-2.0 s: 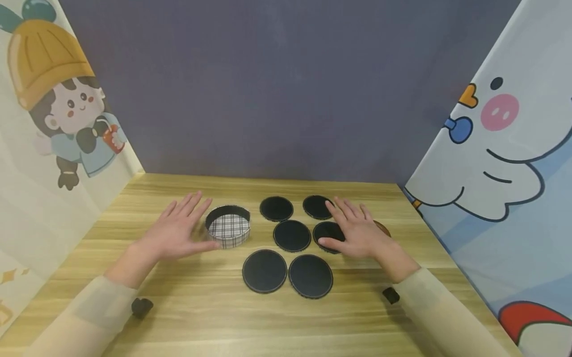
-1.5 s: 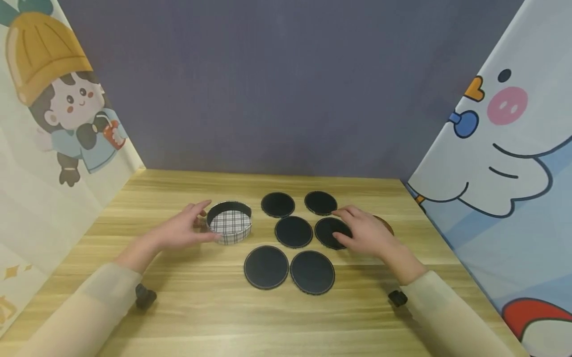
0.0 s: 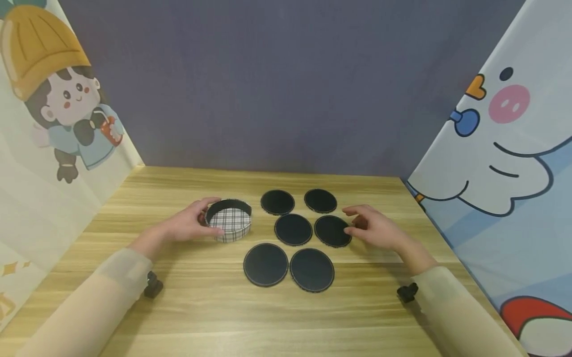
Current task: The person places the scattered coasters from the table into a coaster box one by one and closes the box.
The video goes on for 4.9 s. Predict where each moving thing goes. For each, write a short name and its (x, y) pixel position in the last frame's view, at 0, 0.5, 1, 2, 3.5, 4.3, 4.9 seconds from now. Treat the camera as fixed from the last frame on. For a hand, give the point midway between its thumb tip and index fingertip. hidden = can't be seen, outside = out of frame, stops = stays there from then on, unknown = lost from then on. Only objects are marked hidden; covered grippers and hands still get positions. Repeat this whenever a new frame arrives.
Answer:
round black coaster: (333, 231) (333, 231) (333, 231) (334, 233) (322, 226) (299, 223) (282, 215)
right hand: (348, 222) (339, 233) (337, 231) (334, 233) (323, 224) (299, 222) (282, 213)

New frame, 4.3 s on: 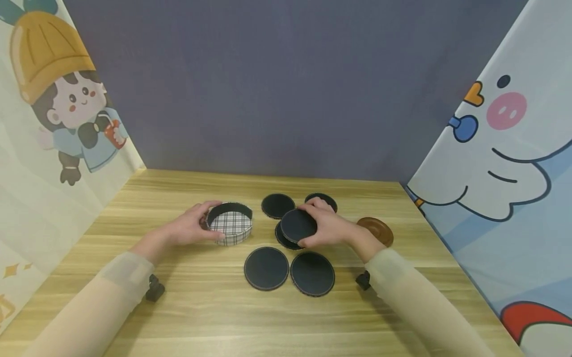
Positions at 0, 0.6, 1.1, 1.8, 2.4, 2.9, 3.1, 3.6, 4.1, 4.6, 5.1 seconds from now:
round black coaster: (299, 226) (282, 218) (266, 215) (251, 213) (239, 213) (232, 216) (230, 216) (228, 218) (227, 218) (227, 219) (230, 224)
right hand: (300, 225) (283, 216) (267, 214) (253, 211) (240, 212) (234, 214) (232, 214) (230, 215) (228, 216) (228, 217) (242, 212)

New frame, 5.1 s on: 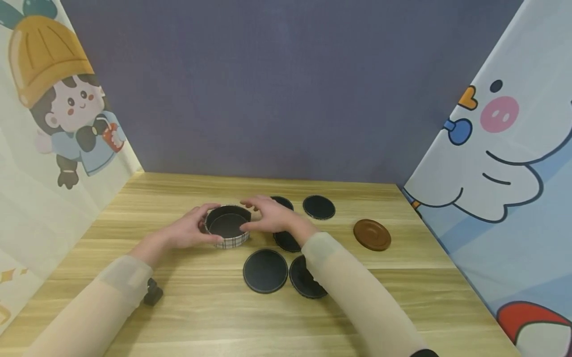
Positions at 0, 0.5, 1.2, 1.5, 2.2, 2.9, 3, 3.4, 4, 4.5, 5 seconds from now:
round black coaster: (308, 278) (308, 278) (308, 278) (315, 274) (320, 277) (329, 279) (329, 279) (331, 280) (331, 280) (330, 275) (326, 262)
right hand: (241, 215) (273, 235) (302, 269) (308, 276) (311, 278) (324, 281) (325, 282) (327, 282) (326, 284) (328, 279) (324, 267)

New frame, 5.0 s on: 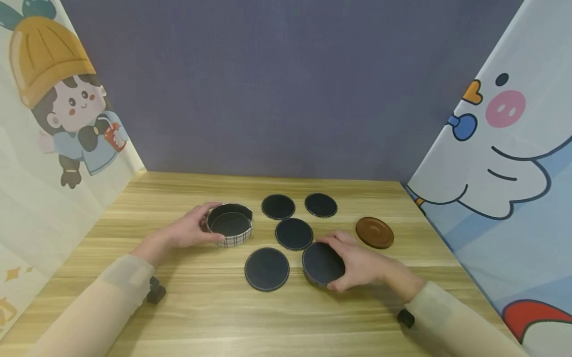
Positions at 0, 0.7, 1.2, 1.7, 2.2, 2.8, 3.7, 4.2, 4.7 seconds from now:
round black coaster: (324, 263) (312, 250) (301, 243) (289, 235) (276, 227) (260, 217) (235, 216) (228, 218) (227, 219)
right hand: (326, 265) (314, 250) (303, 243) (291, 235) (277, 226) (261, 217) (238, 216) (231, 217) (229, 218)

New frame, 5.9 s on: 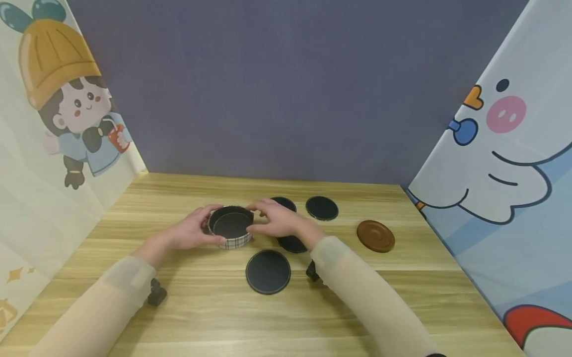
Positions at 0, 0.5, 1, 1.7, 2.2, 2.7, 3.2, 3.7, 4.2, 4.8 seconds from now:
round black coaster: (292, 241) (292, 241) (292, 241) (297, 236) (301, 238) (310, 246) (316, 256) (318, 262) (318, 263) (318, 250)
right hand: (247, 219) (275, 229) (297, 230) (298, 236) (301, 239) (311, 248) (316, 258) (317, 265) (314, 267) (316, 252)

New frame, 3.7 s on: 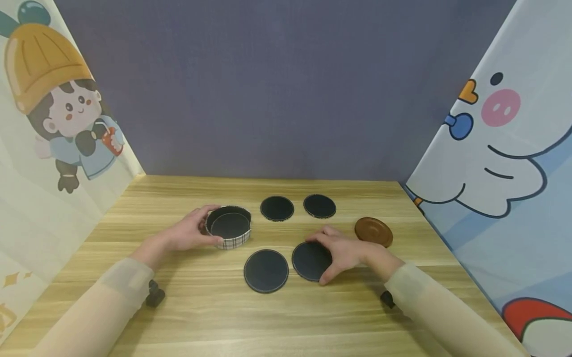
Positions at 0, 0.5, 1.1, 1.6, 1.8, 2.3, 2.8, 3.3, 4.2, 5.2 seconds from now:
round black coaster: (313, 261) (313, 262) (312, 249) (306, 241) (303, 238) (293, 234) (283, 229) (270, 225) (243, 218) (227, 222)
right hand: (315, 263) (312, 265) (313, 251) (307, 242) (303, 238) (294, 234) (284, 228) (271, 224) (245, 217) (229, 221)

